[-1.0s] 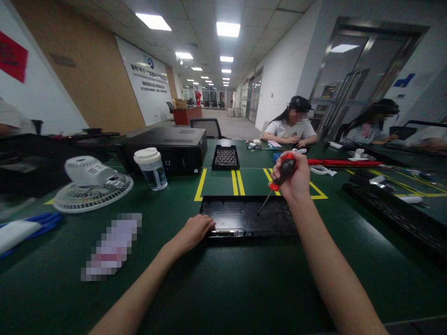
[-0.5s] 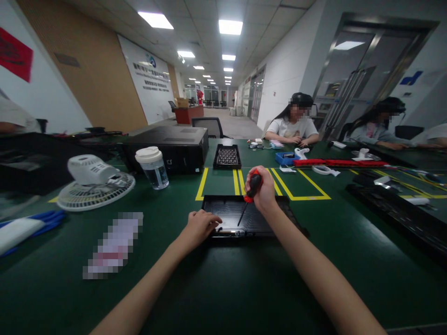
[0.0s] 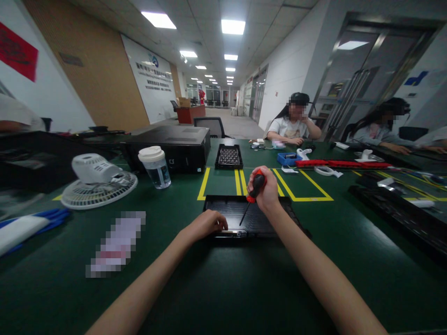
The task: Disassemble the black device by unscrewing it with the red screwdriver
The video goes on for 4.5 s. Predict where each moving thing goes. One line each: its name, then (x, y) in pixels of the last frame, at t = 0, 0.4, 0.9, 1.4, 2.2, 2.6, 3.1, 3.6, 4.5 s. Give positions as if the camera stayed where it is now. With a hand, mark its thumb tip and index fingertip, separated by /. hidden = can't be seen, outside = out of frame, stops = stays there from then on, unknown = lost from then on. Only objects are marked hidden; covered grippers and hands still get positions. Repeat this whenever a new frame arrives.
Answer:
red and black screwdriver: (252, 196) (252, 196) (257, 193) (263, 193) (265, 195) stops
left hand: (222, 227)/(227, 231) (225, 228)/(228, 230) (225, 211)/(228, 209) (226, 217)/(228, 216) (229, 222)/(232, 225) (228, 222)/(231, 223) (228, 224)/(230, 222) (231, 226)/(231, 224) (211, 207)/(215, 208)
right hand: (263, 168)/(256, 174) (263, 168)/(257, 173) (278, 163)/(270, 168) (298, 164)/(283, 170) (304, 163)/(287, 169) (310, 163)/(291, 169) (315, 162)/(295, 170) (313, 162)/(293, 175) (312, 160)/(292, 172)

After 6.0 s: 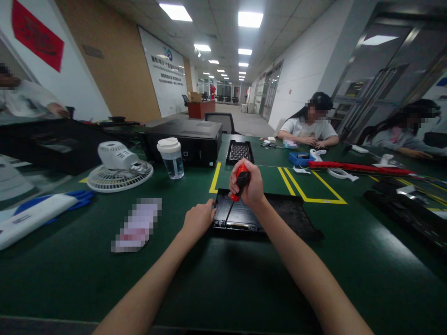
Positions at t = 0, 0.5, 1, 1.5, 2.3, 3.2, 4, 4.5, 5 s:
right hand: (246, 162)/(238, 172) (245, 164)/(237, 173) (238, 167)/(231, 176) (230, 166)/(225, 176) (228, 167)/(226, 177) (238, 166)/(223, 171) (240, 166)/(228, 170) (236, 169)/(227, 171) (235, 170)/(233, 172)

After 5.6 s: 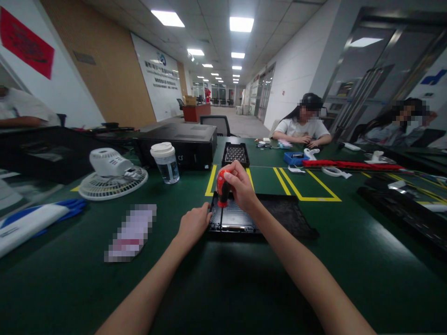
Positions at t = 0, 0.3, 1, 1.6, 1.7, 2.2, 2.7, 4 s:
right hand: (225, 174)/(227, 176) (223, 174)/(227, 176) (220, 176)/(227, 176) (217, 175)/(231, 177) (217, 175)/(231, 177) (215, 177)/(231, 176) (217, 176)/(218, 169) (230, 169)/(224, 173)

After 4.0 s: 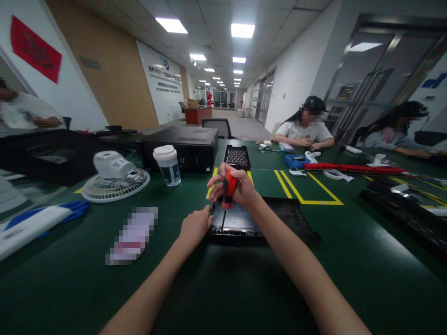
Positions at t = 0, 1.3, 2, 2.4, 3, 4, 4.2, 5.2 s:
right hand: (232, 173)/(226, 176) (224, 174)/(219, 177) (236, 169)/(223, 176) (237, 171)/(224, 175) (237, 172)/(226, 176) (232, 175)/(227, 177) (232, 176)/(228, 178) (224, 179)/(230, 181)

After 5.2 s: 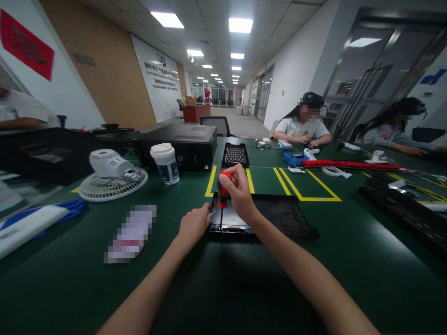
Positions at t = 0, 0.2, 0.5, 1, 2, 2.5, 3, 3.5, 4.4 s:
right hand: (222, 176)/(228, 178) (221, 176)/(228, 179) (217, 178)/(227, 179) (217, 178)/(228, 178) (216, 177)/(231, 177) (212, 184)/(221, 175) (212, 178)/(212, 177) (224, 167)/(216, 178) (230, 166)/(220, 177)

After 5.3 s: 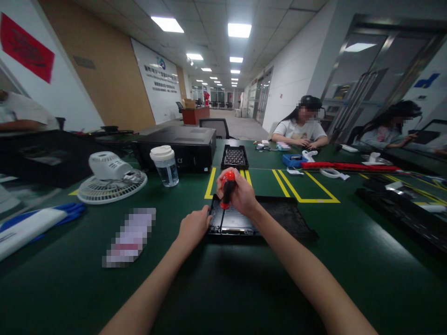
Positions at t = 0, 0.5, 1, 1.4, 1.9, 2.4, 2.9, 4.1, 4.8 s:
right hand: (234, 169)/(223, 178) (235, 169)/(224, 178) (234, 171)/(226, 178) (233, 172)/(228, 180) (232, 174)/(232, 180) (228, 178)/(231, 181) (223, 179)/(233, 183) (218, 180)/(232, 185) (216, 182)/(209, 177)

